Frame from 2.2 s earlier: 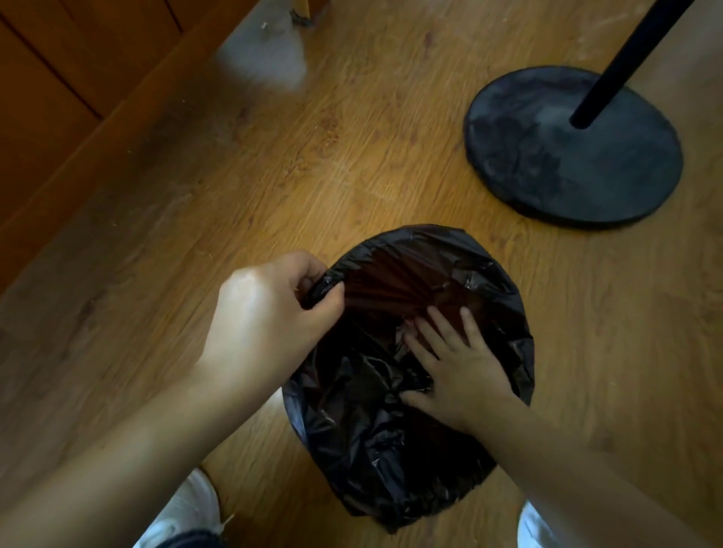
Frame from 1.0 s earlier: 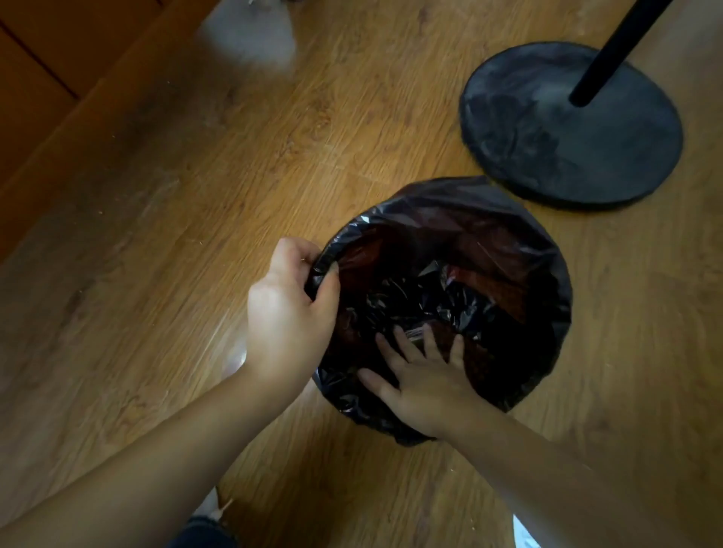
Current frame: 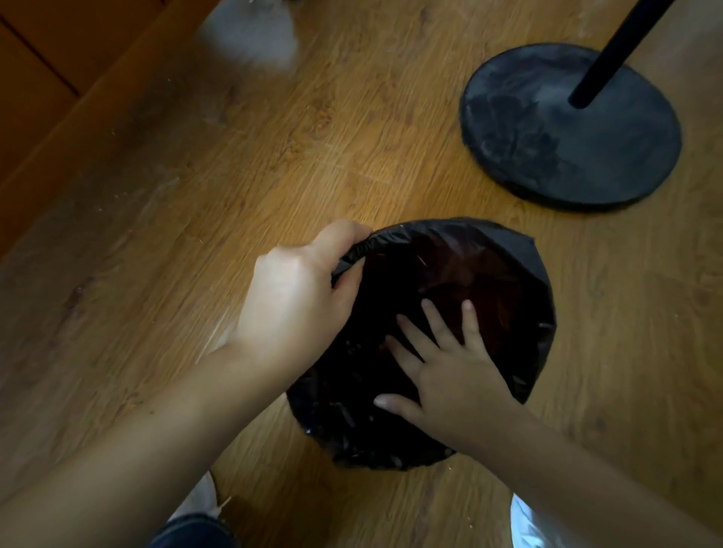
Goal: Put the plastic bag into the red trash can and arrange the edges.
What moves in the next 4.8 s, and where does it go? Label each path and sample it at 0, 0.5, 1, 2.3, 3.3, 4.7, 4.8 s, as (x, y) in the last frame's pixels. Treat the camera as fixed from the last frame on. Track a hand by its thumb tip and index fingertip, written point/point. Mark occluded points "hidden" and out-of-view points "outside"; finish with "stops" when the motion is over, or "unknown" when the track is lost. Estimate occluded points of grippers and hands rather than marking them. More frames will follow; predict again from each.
black plastic bag: (412, 333) (406, 363) (433, 300) (431, 292) (475, 326) (396, 227) (397, 227)
red trash can: (418, 328) (408, 355) (431, 300) (428, 292) (475, 326) (392, 231) (393, 230)
left hand: (361, 257)/(369, 230) (365, 242)/(374, 223) (313, 272)/(311, 266) (316, 291)/(325, 283) (352, 314)/(368, 296) (318, 237)/(260, 210) (348, 269)/(297, 212)
right hand: (371, 403)/(376, 326) (384, 390)/(393, 317) (373, 361)/(395, 326) (380, 339)/(400, 287) (370, 330)/(385, 312) (407, 333)/(410, 296) (411, 336)/(413, 293)

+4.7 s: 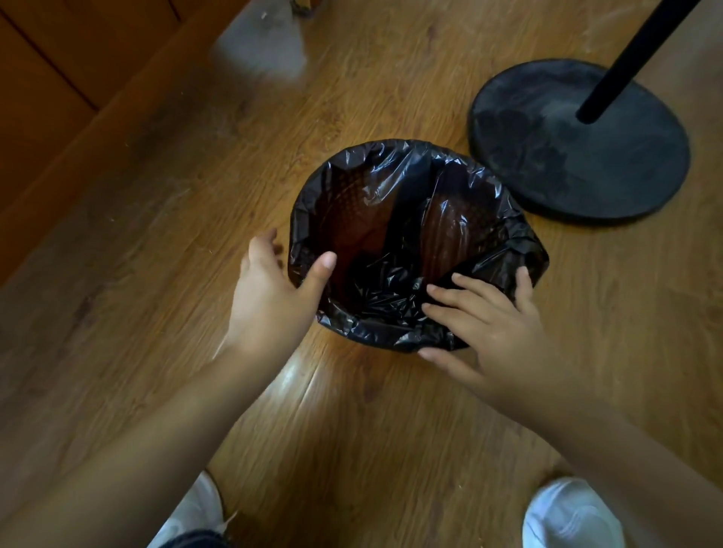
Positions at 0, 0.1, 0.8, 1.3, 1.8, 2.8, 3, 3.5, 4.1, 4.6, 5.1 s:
black plastic bag: (409, 243) (411, 243) (399, 245) (384, 242) (385, 246) (383, 246) (383, 243) (380, 242) (381, 245) stops
red trash can: (404, 246) (407, 246) (397, 249) (383, 246) (384, 249) (383, 248) (383, 246) (380, 245) (381, 246) stops
left hand: (331, 252)/(273, 223) (362, 285)/(311, 227) (342, 328)/(360, 325) (380, 347)/(384, 329) (327, 331)/(346, 330) (362, 343)/(376, 338) (334, 328)/(353, 327) (385, 353)/(385, 336) (384, 356)/(378, 326) (379, 347)/(376, 337) (386, 357)/(381, 315)
right hand: (420, 349)/(422, 311) (425, 353)/(425, 309) (431, 348)/(436, 315) (407, 331)/(409, 327) (427, 334)/(434, 320) (426, 328)/(420, 325) (445, 319)/(443, 313) (412, 333)/(418, 321) (409, 335)/(408, 322) (410, 339)/(415, 329) (419, 308)/(418, 318)

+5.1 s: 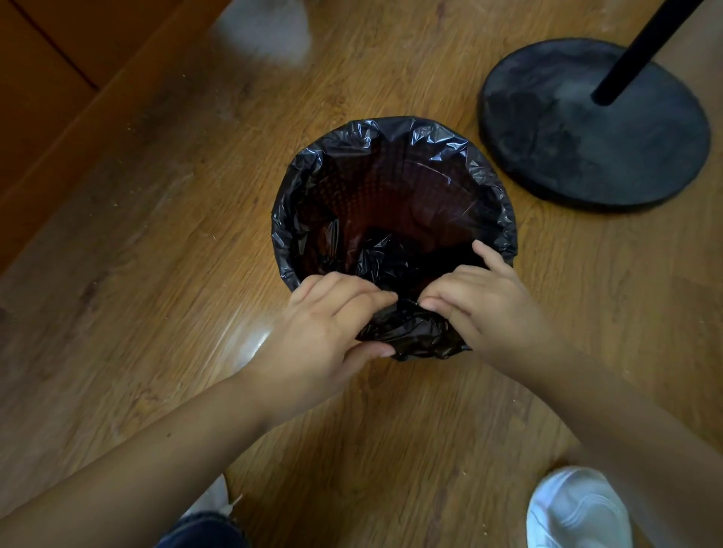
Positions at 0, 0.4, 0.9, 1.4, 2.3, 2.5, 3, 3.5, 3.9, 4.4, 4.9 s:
black plastic bag: (393, 230) (388, 231) (387, 227) (388, 229) (388, 229) (389, 227) (384, 223) (379, 226) (379, 223) (384, 224) (379, 231)
red trash can: (393, 230) (388, 230) (387, 229) (388, 230) (388, 231) (389, 229) (384, 226) (379, 227) (380, 226) (385, 227) (380, 232)
left hand: (393, 342)/(387, 300) (387, 313)/(383, 323) (388, 313)/(388, 311) (392, 327)/(382, 318) (337, 314)/(359, 313) (342, 310)/(359, 313) (383, 332)/(376, 307) (330, 312)/(346, 305) (388, 330)/(380, 310) (336, 309)/(348, 305) (359, 318)/(371, 316)
right hand: (427, 293)/(425, 303) (427, 319)/(430, 311) (436, 282)/(433, 274) (415, 329)/(422, 307) (412, 352)/(428, 303) (398, 327)/(405, 312) (413, 315)/(413, 307) (406, 317)/(413, 300) (399, 315)/(404, 306) (429, 305)/(433, 295) (398, 324)/(406, 303)

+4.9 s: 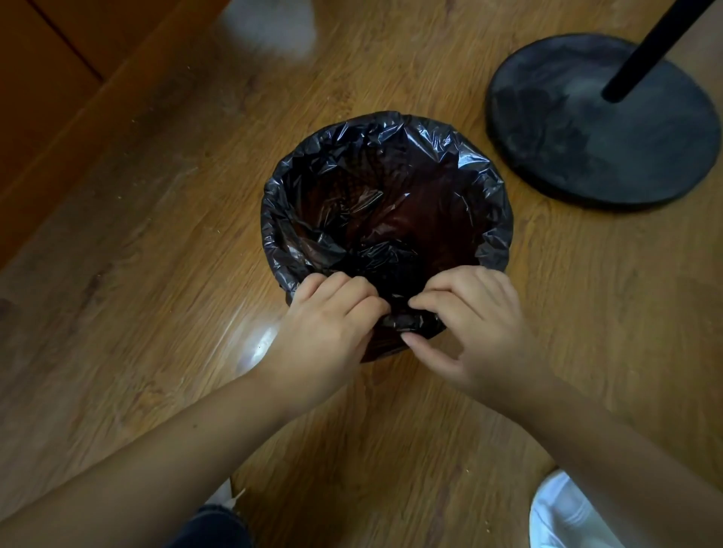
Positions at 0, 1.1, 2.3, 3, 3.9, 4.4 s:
black plastic bag: (387, 226) (395, 210) (375, 207) (381, 204) (386, 212) (388, 212)
red trash can: (389, 227) (395, 216) (379, 213) (383, 211) (388, 218) (390, 218)
left hand: (367, 314)/(378, 312) (320, 276)/(319, 265) (354, 282)/(343, 266) (349, 300)/(346, 278) (333, 293)/(349, 287) (374, 294)/(369, 276)
right hand: (406, 320)/(413, 300) (424, 292)/(416, 287) (387, 292)/(390, 279) (426, 284)/(428, 269) (441, 287)/(447, 276) (433, 293)/(436, 274)

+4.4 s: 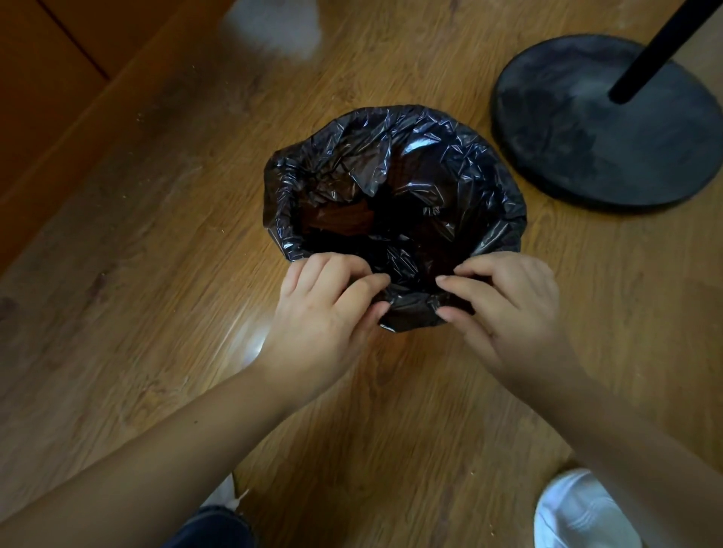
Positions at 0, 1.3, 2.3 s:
black plastic bag: (395, 212) (407, 201) (410, 122)
red trash can: (398, 218) (407, 209) (410, 135)
left hand: (381, 295)/(375, 277) (383, 302)/(374, 278) (406, 205)/(390, 186)
right hand: (441, 294)/(443, 275) (438, 283)/(442, 278) (451, 200)/(458, 174)

